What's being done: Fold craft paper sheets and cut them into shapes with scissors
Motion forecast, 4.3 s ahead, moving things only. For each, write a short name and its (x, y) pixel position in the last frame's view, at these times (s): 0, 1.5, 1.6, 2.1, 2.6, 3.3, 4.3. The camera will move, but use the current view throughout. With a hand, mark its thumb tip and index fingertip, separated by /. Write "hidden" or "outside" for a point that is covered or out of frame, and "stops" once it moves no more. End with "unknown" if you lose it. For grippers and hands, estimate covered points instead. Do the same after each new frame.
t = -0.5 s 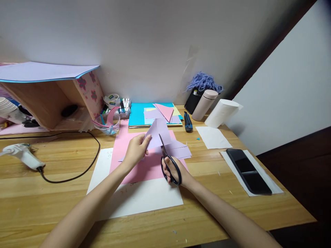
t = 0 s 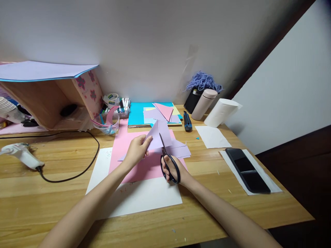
black-handled scissors: (165, 156) (164, 159) (165, 158) (165, 158) (166, 158) (160, 156) (159, 155)
folded lilac paper sheet: (158, 135) (158, 143) (158, 143) (158, 145) (159, 145) (151, 149) (148, 149)
right hand: (165, 155)/(163, 166) (165, 155)/(161, 169) (164, 155)/(161, 168) (164, 154)/(159, 168) (167, 155)/(160, 168) (161, 152)/(156, 167) (157, 153)/(154, 165)

